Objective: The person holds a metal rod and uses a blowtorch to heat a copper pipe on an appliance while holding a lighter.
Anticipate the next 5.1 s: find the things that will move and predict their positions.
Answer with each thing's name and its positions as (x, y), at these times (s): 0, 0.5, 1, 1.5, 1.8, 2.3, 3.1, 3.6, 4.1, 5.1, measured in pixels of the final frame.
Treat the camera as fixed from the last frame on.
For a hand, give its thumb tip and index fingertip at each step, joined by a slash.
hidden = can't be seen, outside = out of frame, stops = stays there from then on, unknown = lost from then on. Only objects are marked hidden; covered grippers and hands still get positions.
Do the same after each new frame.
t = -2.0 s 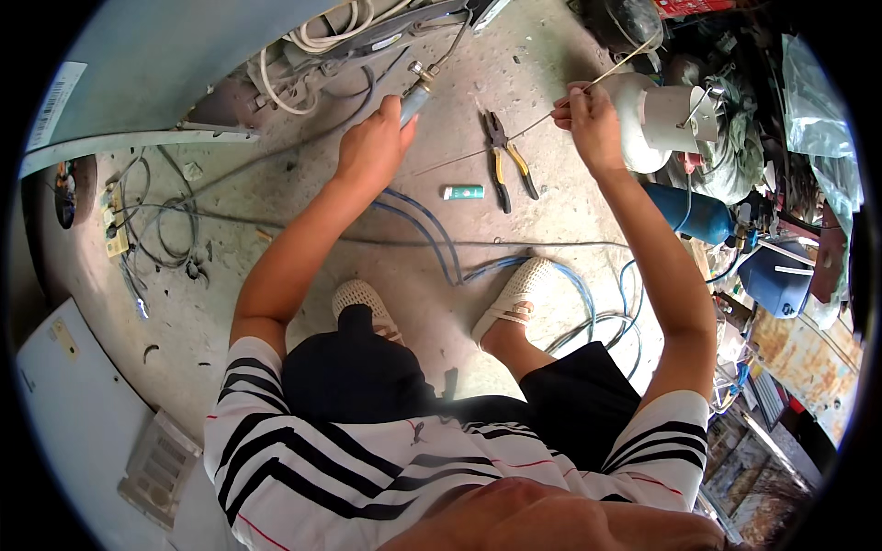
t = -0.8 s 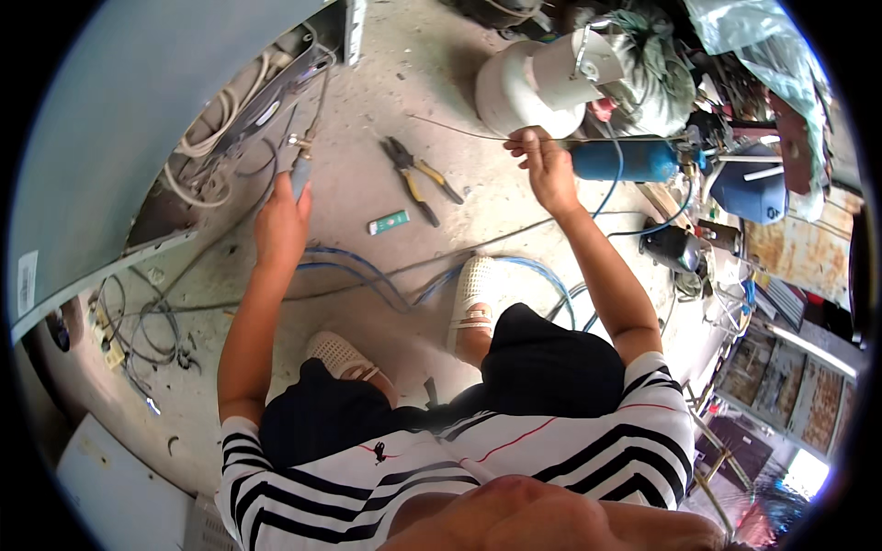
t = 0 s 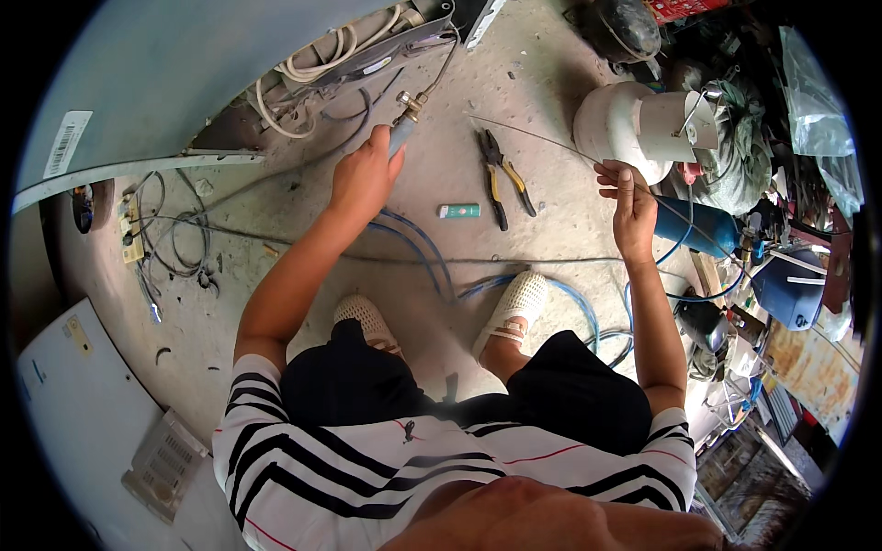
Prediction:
thin metal brazing rod: (634, 185) (635, 155) (628, 162) (622, 150) (611, 137) (607, 130) (611, 139) (610, 138) stops
right hand: (627, 168)/(606, 164) (616, 140)/(603, 142) (603, 145)/(587, 148) (610, 133)/(586, 128) (594, 121)/(569, 113) (580, 110)/(556, 108) (583, 117)/(560, 117) (583, 117)/(560, 117) unknown

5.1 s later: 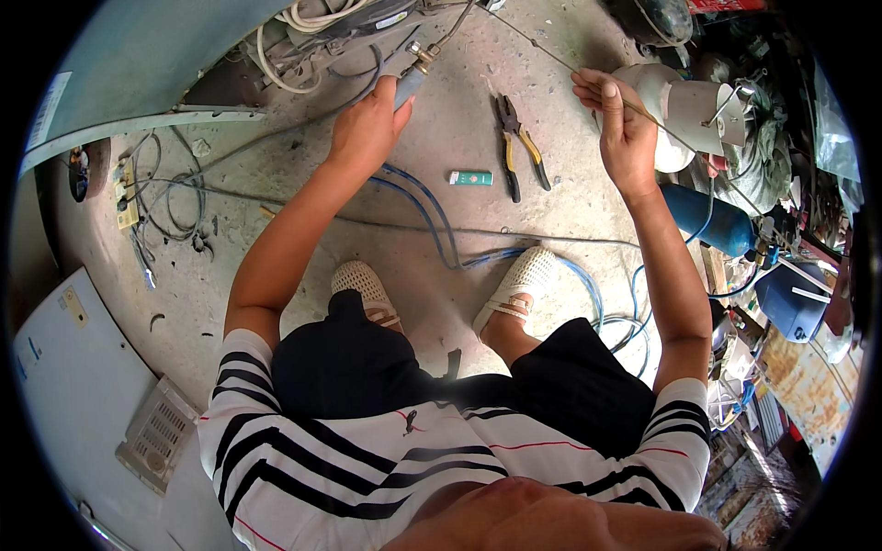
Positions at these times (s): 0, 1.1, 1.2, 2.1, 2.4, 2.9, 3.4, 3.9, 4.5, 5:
thin metal brazing rod: (637, 110) (630, 97) (630, 96) (635, 86) (625, 100) (625, 102) (631, 103) (629, 101) (627, 102) (651, 112)
right hand: (608, 83)/(581, 79) (597, 68)/(571, 67) unknown

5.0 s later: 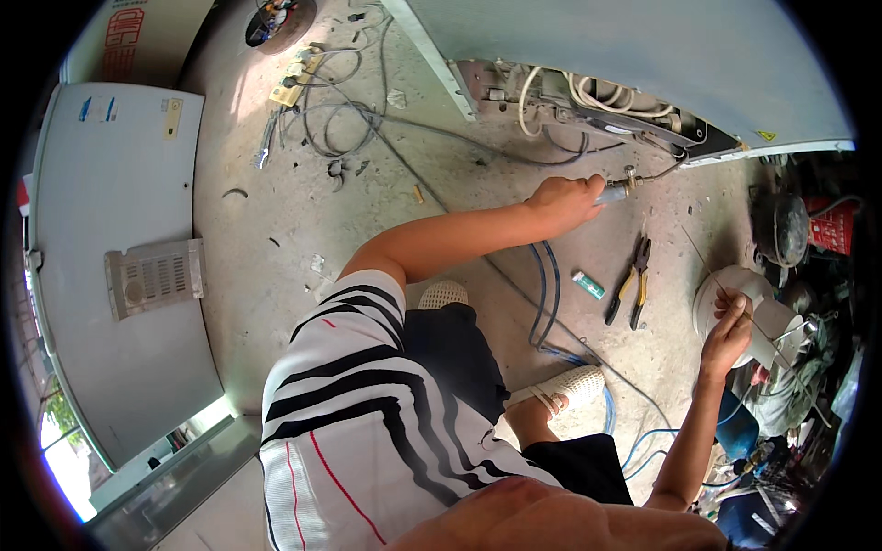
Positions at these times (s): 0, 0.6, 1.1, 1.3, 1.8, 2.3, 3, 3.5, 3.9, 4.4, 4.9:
gas blowtorch with grey handle: (620, 190) (619, 193) (616, 190) (617, 187) (619, 182) (628, 174) (634, 175) (640, 180) (640, 183) (624, 181) (612, 181)
thin metal brazing rod: (743, 313) (747, 315) (744, 323) (744, 322) (742, 316) (736, 306) (737, 302) (740, 314) (729, 320) (733, 334) (736, 331)
left hand: (597, 208)/(585, 191) (597, 209)/(585, 194) (595, 208)/(585, 191) (595, 206)/(585, 189) (601, 199)/(589, 181) (608, 196)/(595, 175) (613, 199)/(600, 177) (620, 200)/(608, 182) (619, 201)/(610, 184) (607, 198)/(595, 179) (597, 198)/(586, 175)
right hand: (741, 298)/(729, 290) (739, 299)/(725, 302) (733, 307)/(721, 312) (732, 305)/(721, 310) (731, 302)/(719, 306) (725, 296)/(714, 298) (721, 290)/(713, 294) (724, 303)/(714, 307) (720, 308)/(711, 310) (722, 320)/(712, 322) (722, 318)/(714, 323)

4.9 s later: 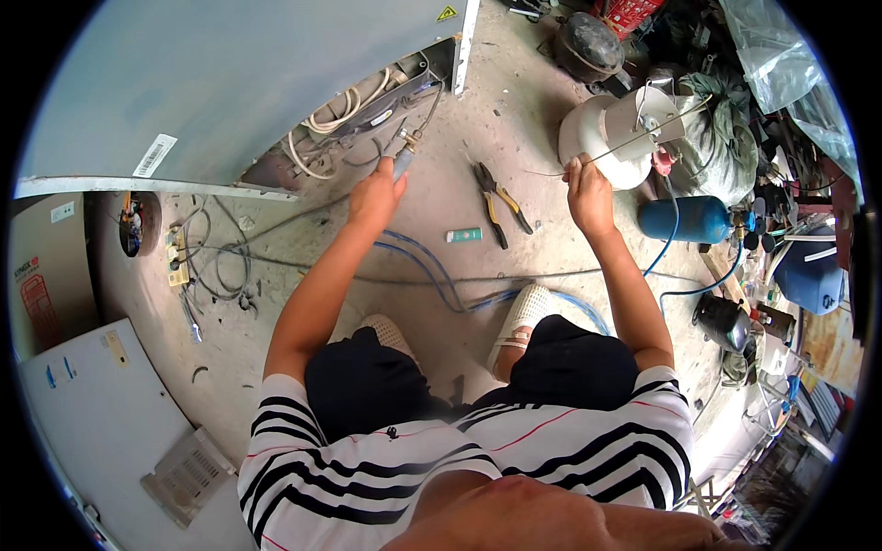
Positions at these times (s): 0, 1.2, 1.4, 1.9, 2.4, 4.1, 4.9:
thin metal brazing rod: (597, 157) (599, 163) (600, 164) (596, 163) (584, 152) (559, 130) (561, 130)
right hand: (573, 160)/(574, 169) (574, 157)/(567, 166) (573, 159)/(567, 168) (570, 151)/(559, 157) (560, 138)/(544, 144) (530, 117)/(515, 125) (532, 116)/(516, 125)

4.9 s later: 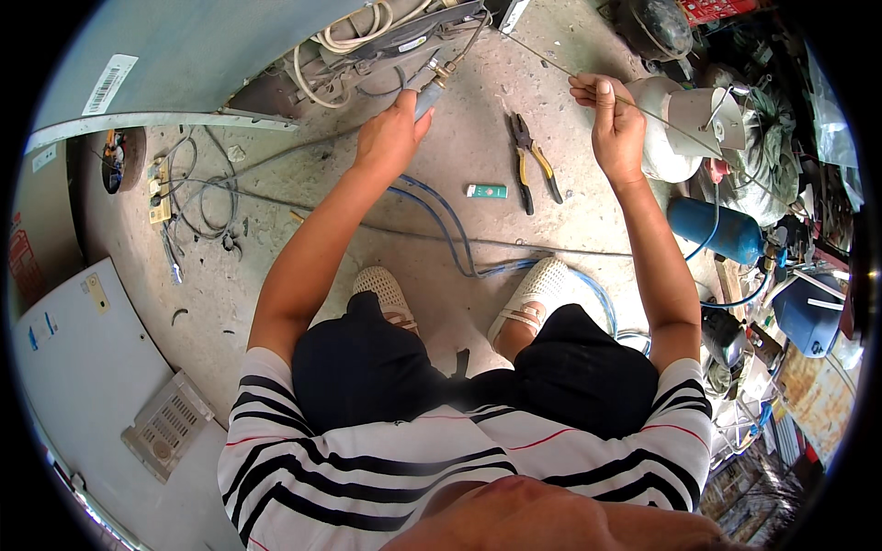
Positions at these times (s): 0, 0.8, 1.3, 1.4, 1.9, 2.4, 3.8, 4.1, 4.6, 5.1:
thin metal brazing rod: (631, 105) (623, 96) (621, 95) (621, 94) (626, 95) (625, 101) (621, 99) (619, 98) (605, 121) (606, 117)

